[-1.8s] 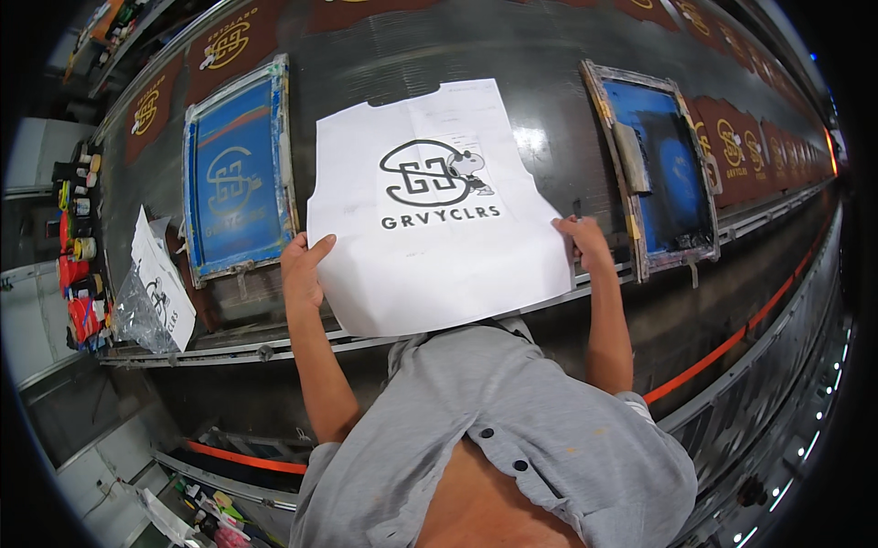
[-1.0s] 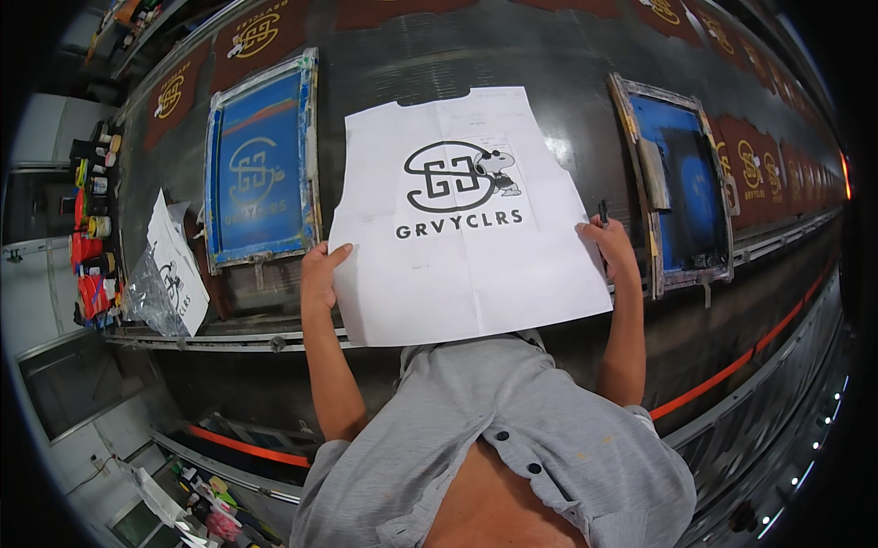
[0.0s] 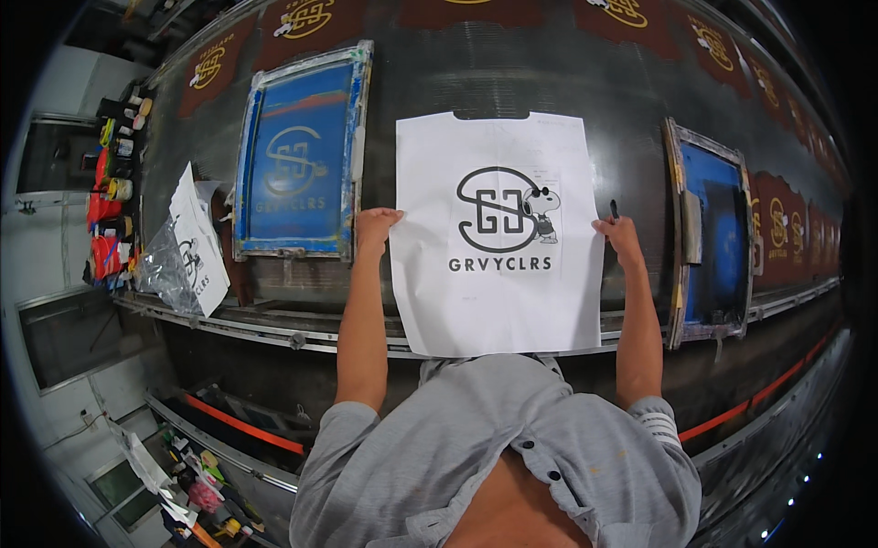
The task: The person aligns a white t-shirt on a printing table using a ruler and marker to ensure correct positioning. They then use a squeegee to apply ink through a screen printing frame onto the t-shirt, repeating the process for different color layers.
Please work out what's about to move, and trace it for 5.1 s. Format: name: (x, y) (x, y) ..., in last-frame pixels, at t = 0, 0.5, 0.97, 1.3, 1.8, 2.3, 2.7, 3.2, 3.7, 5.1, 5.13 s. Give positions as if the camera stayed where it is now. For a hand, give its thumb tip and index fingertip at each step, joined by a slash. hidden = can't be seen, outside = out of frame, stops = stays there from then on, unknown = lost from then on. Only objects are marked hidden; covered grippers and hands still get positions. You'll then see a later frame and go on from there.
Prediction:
white shirt-shaped paper template with logo: (497, 233) (497, 233) (505, 226) (503, 230) (502, 230) (501, 228) (497, 236) (494, 211) stops
black marker pen: (615, 210) (617, 209) (635, 190) (637, 187) (640, 190) (612, 202) (619, 216) (615, 197) (619, 228) (604, 253) (607, 251)
left hand: (400, 214)/(398, 216) (393, 212)/(392, 214) (387, 193)/(387, 198) (385, 194)/(384, 198) (385, 196)/(384, 200) (398, 215)/(393, 218) (388, 219)/(384, 218) (399, 201)/(388, 195) (398, 262)/(389, 248) (387, 280)/(379, 270) (392, 280)/(384, 270)
right hand: (594, 222)/(602, 230) (597, 220)/(606, 229) (610, 199)/(611, 208) (615, 195)/(619, 199) (618, 199)/(620, 203) (595, 212)/(603, 219) (599, 225)/(608, 232) (591, 203)/(599, 211) (596, 245)/(601, 243) (586, 270)/(596, 268) (588, 267)/(598, 267)

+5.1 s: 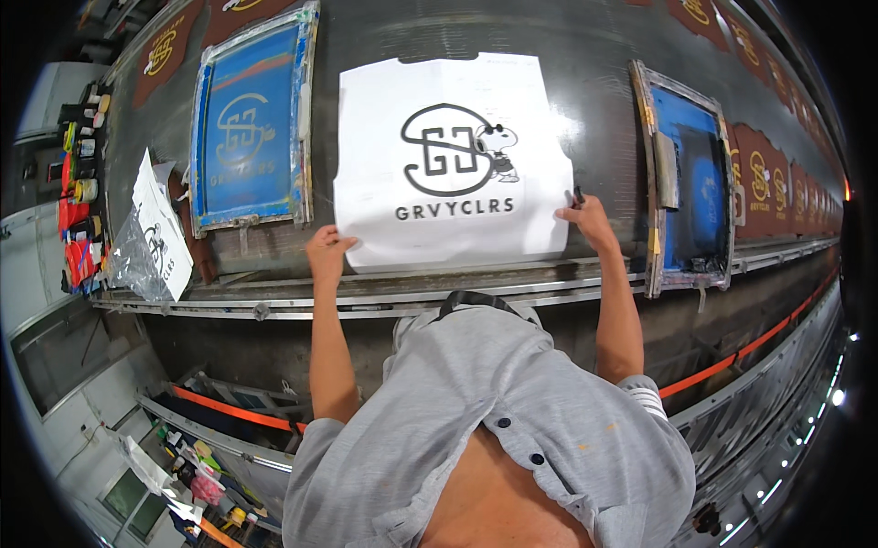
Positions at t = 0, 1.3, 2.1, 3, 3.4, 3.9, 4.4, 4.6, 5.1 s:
white shirt-shaped paper template with logo: (453, 163) (459, 147) (478, 170) (458, 161) stops
blue screen printing frame with logo: (252, 123) (255, 127) (321, 80) (460, 149) stops
black marker pen: (578, 196) hidden hidden (585, 135) (575, 138) (586, 205) stops
left hand: (352, 238)/(343, 228) (374, 223)/(363, 217) (355, 219)/(355, 223) (348, 215)/(349, 215) (352, 214)/(351, 217) (355, 216)/(350, 223) (360, 216)/(353, 227) stops
right hand: (558, 212)/(569, 213) (310, 127)/(339, 127) (427, 33)/(433, 31) (560, 146)/(557, 138) (557, 140)/(565, 144) (573, 209)/(583, 213) (569, 215)/(577, 219) (568, 218)/(577, 222) (567, 223)/(578, 228)

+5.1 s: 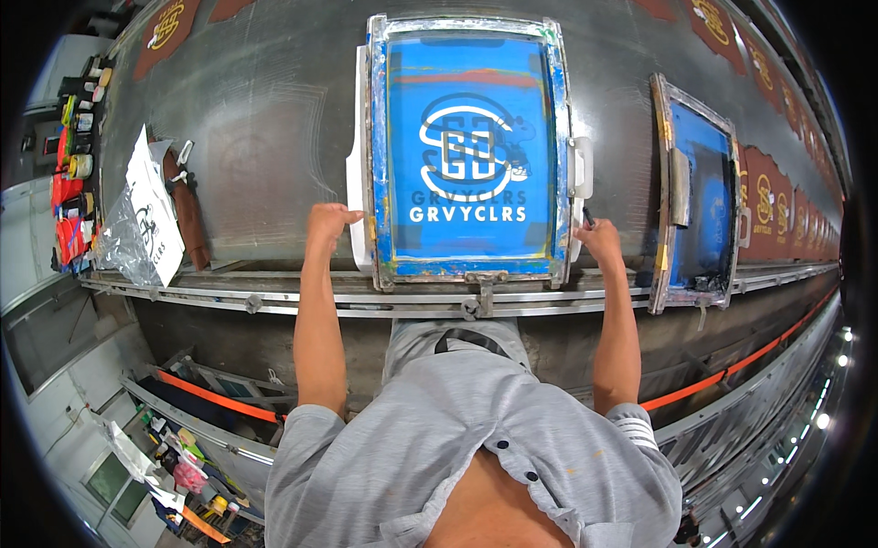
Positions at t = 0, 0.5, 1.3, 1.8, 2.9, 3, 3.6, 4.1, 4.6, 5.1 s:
black marker pen: (589, 216) (585, 224) (594, 220) (595, 221) (595, 175) (605, 190) (591, 222) (584, 216) (583, 214) (588, 210)
left hand: (361, 215)/(348, 218) (361, 229)/(347, 237) (362, 216)/(353, 226) (362, 218)/(354, 225) (359, 215)/(353, 222) (359, 215)/(351, 221) (355, 212)/(347, 217) (352, 210)/(344, 215) (354, 210)/(346, 213) (362, 208)/(351, 213)
right hand: (574, 231)/(584, 236) (575, 241)/(587, 244) (580, 234)/(588, 240) (583, 238)/(593, 242) (582, 173)/(591, 175) (591, 183)/(592, 191) (575, 226)/(582, 233) (571, 223)/(578, 229) (571, 221)/(579, 227) (576, 219)/(583, 224)

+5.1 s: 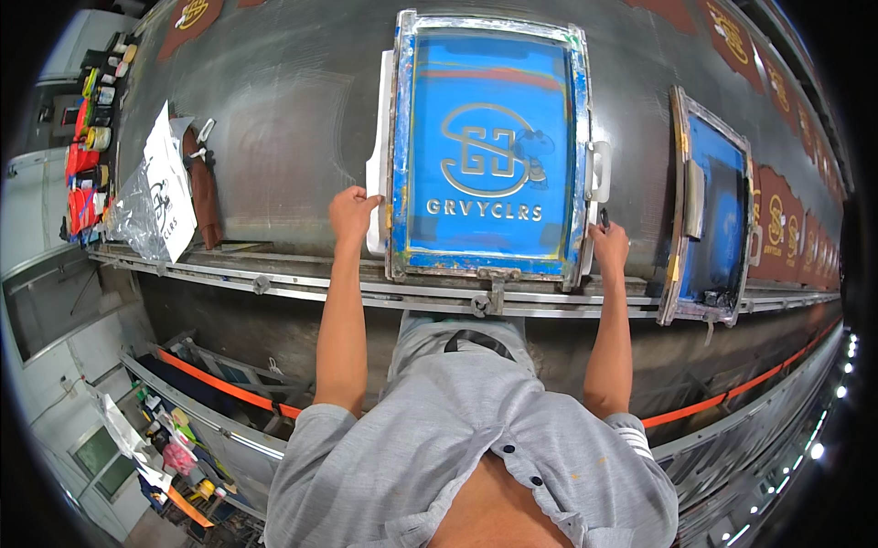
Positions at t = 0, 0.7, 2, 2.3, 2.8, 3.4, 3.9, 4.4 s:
black marker pen: (604, 218) (606, 216) (602, 217) (602, 217) (602, 217) (603, 237) stops
left hand: (380, 198)/(369, 202) (383, 194)/(372, 199) (377, 198)/(367, 200) (377, 199)/(367, 200) (377, 199)/(366, 200) (376, 233)/(365, 238) stops
right hand: (591, 225)/(598, 232) (594, 225)/(600, 231) (590, 224)/(597, 231) (590, 224)/(598, 230) (590, 224)/(597, 231) (588, 248)/(596, 253) stops

